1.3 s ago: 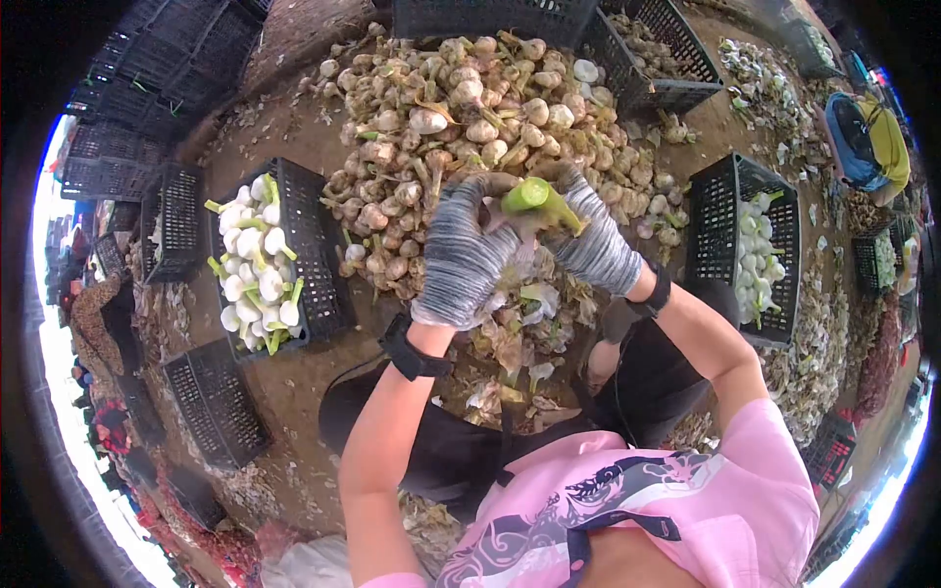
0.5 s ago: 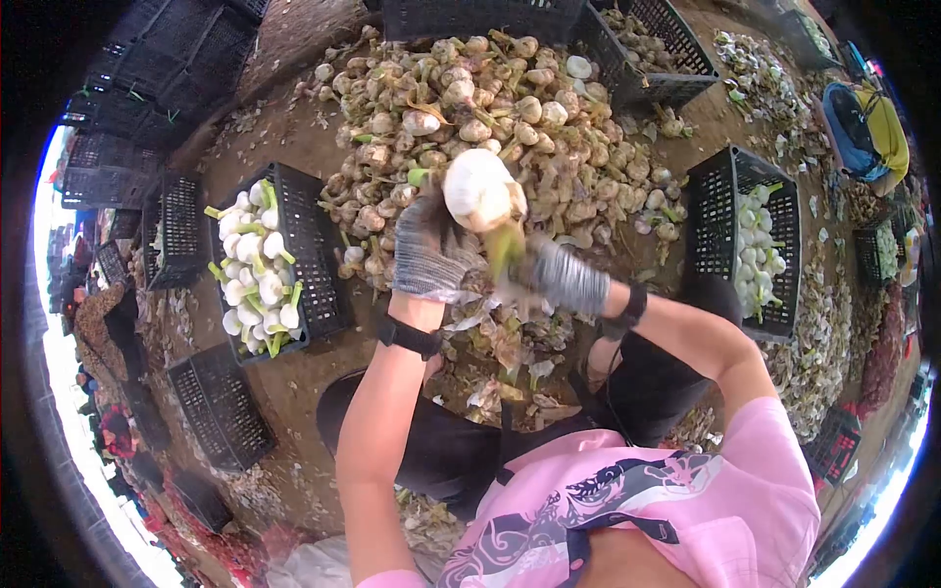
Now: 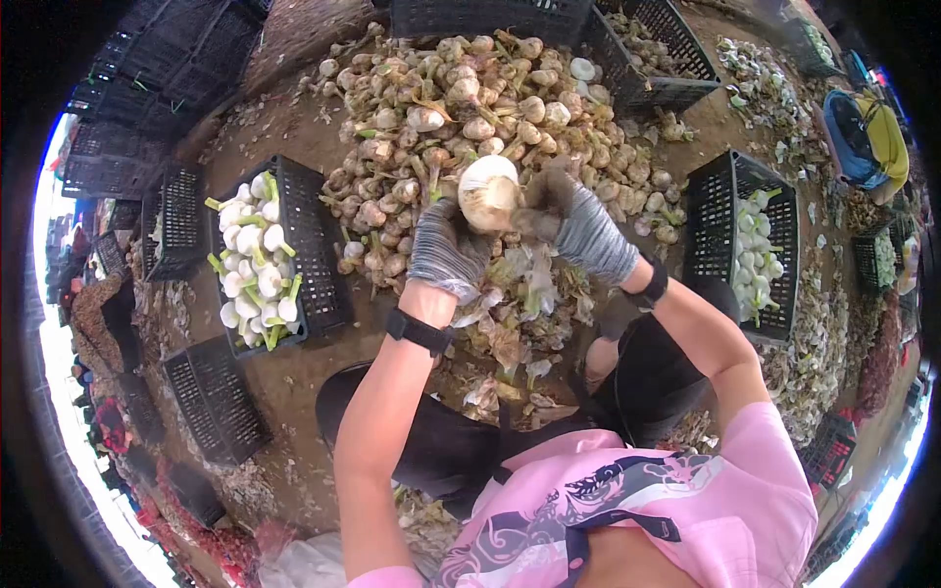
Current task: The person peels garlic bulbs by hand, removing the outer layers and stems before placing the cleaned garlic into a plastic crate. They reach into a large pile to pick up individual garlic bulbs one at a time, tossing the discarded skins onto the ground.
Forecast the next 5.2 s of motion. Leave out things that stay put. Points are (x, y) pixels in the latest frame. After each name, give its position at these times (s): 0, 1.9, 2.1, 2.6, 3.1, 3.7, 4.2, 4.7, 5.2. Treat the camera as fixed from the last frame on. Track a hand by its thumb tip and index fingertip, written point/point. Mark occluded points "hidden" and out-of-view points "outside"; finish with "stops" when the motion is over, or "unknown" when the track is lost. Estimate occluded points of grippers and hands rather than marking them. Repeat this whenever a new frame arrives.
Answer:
garlic bulb with green stem: (488, 193) (499, 210) (526, 129) hidden hidden hidden hidden hidden hidden
garlic bulb with green stem: hidden hidden hidden hidden (518, 134) (487, 179) (505, 202) (496, 212) (470, 187)
left hand: (457, 190)/(480, 176) (459, 194)/(468, 204) (453, 191)/(457, 190) (459, 180)/(462, 180) (494, 188)/(466, 166) (457, 173)/(485, 161) (492, 191)/(477, 179) (503, 205)/(499, 201) (437, 184)/(452, 178)
right hand: (529, 217)/(532, 194) (514, 188)/(496, 189) (532, 105)/(521, 118) (525, 106)/(525, 100) (536, 107)/(523, 110) (527, 194)/(520, 184) (544, 221)/(532, 198) (561, 185)/(547, 184) (549, 259)/(526, 229)

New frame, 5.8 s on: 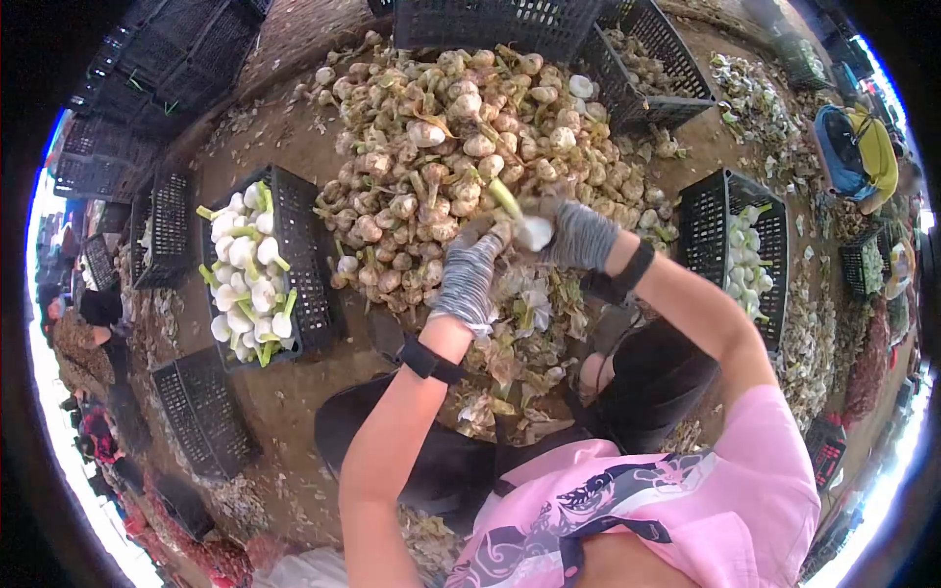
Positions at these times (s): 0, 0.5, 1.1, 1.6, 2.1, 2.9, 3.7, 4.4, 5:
garlic bulb with green stem: hidden hidden (511, 179) (512, 217) (500, 216) (505, 230) (497, 232) (539, 238) (524, 211)
left hand: (500, 227)/(503, 220) (497, 222)/(498, 215) (502, 218)/(484, 205) (537, 245)/(507, 186) (493, 221)/(497, 197) (464, 209)/(503, 216) (463, 192)/(508, 218) (543, 259)/(529, 210) (512, 227)/(503, 203)
right hand: (526, 210)/(515, 201) (541, 73)/(533, 61) (508, 196)/(518, 157) (536, 205)/(536, 192) (543, 220)/(540, 205) (532, 229)/(525, 216) (547, 228)/(544, 219) (584, 188)/(581, 172) (558, 233)/(564, 192)

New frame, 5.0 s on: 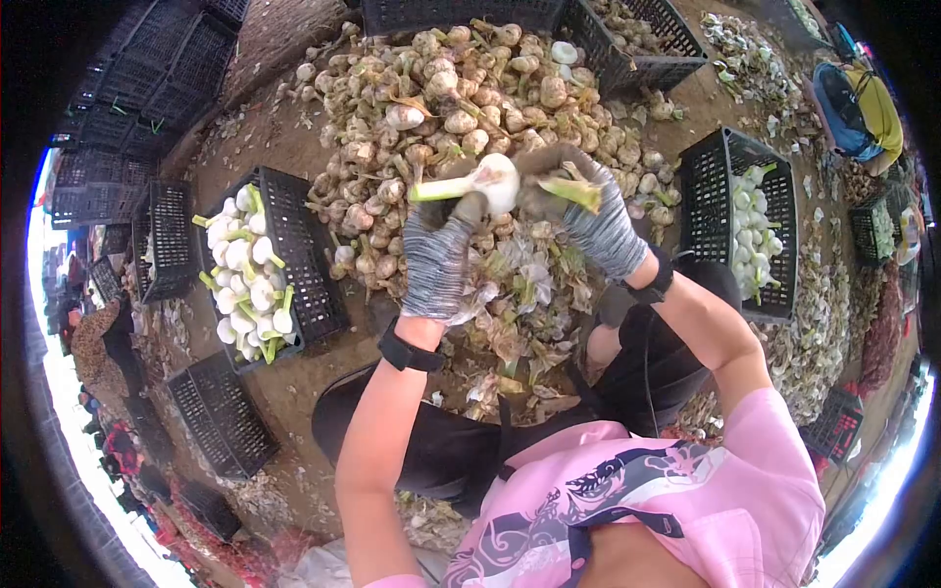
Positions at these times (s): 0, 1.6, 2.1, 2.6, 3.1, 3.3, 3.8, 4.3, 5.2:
garlic bulb with green stem: (493, 182) (490, 225) (512, 151) hidden hidden hidden hidden hidden hidden
left hand: (480, 200)/(472, 176) (463, 219)/(460, 199) (453, 200)/(443, 183) (456, 195)/(456, 181) (459, 212)/(462, 200) (464, 214)/(463, 203) (530, 226)/(499, 170) (512, 224)/(491, 176) (504, 212)/(502, 191)
right hand: (531, 202)/(533, 158) (513, 213)/(505, 184) (521, 130)/(512, 140) (530, 102)/(520, 95) (539, 154)/(538, 146) (538, 147)/(537, 138) (528, 177)/(522, 182) (540, 208)/(529, 187) (548, 206)/(537, 190)

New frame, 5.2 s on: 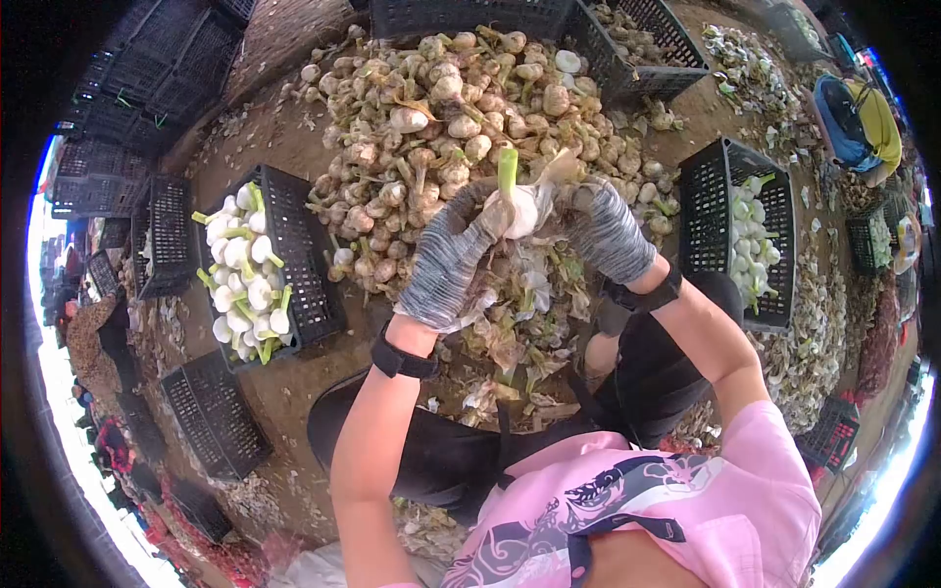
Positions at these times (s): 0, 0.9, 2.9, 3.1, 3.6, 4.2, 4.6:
garlic bulb with green stem: (513, 210) (490, 205) hidden hidden hidden hidden hidden
garlic bulb with green stem: hidden hidden hidden hidden (492, 208) (491, 232) (514, 226)
left hand: (511, 212)/(508, 193) (455, 203)/(463, 177) (434, 219)/(434, 209) (438, 222)/(440, 214) (477, 227)/(450, 199) (455, 197)/(497, 207) (515, 215)/(499, 193)
right hand: (552, 210)/(541, 194) (557, 286)/(523, 222) (547, 202)/(541, 205) (505, 190)/(511, 197) (513, 199)/(502, 190) (534, 244)/(528, 225) (550, 218)/(536, 199)

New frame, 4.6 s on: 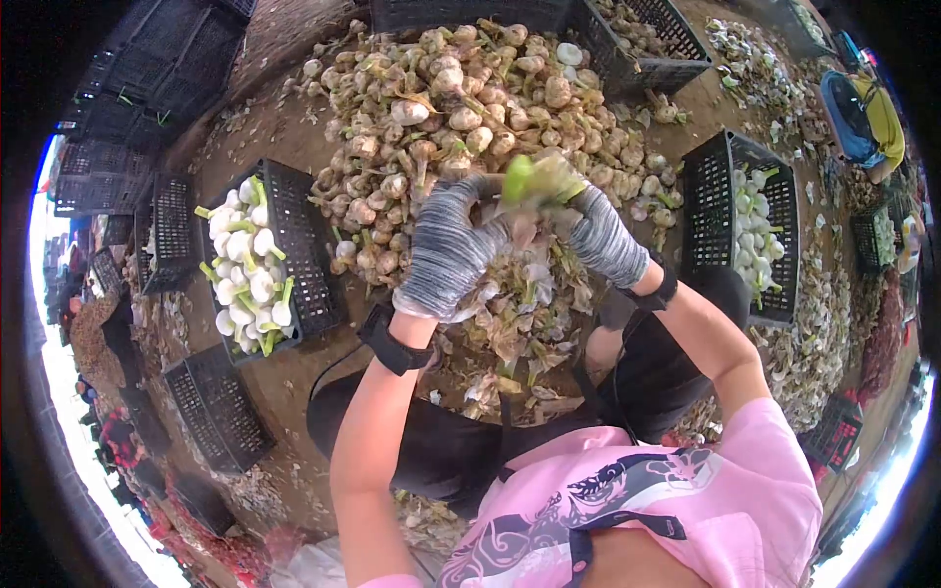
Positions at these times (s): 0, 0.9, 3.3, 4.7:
garlic bulb with green stem: (512, 215) (463, 185) hidden hidden
garlic bulb with green stem: hidden hidden (491, 199) (483, 250)
left hand: (511, 203)/(496, 181) (427, 185)/(451, 172) (445, 213)/(434, 202) (489, 237)/(496, 239)
right hand: (548, 207)/(534, 188) (545, 292)/(516, 271) (518, 191)/(509, 179) (522, 245)/(511, 231)

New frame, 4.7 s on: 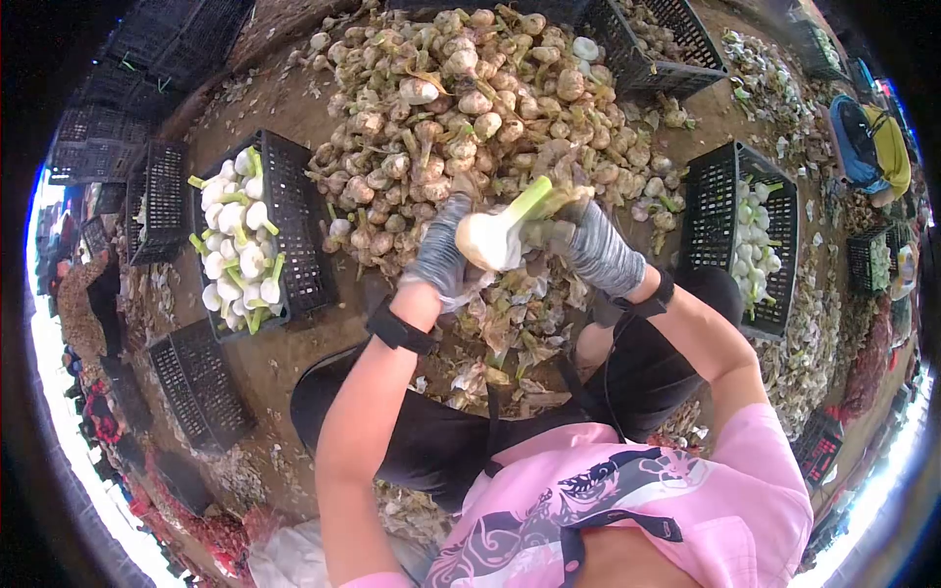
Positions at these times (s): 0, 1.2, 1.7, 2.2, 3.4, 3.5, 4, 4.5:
garlic bulb with green stem: (490, 238) (512, 191) (482, 177) (644, 195) hidden hidden hidden hidden
left hand: (498, 226)/(502, 228) (507, 198)/(507, 174) (446, 192)/(461, 179) (506, 206)/(507, 190) (523, 239)/(506, 185) (542, 247)/(531, 189) (561, 249)/(543, 187) (494, 194)/(519, 202)
right hand: (533, 236)/(522, 221) (571, 196)/(555, 178) (539, 268)/(520, 249) (662, 183)/(642, 183) (574, 207)/(570, 204) (584, 208)/(573, 202) (578, 211)/(574, 200) (559, 240)/(552, 215)

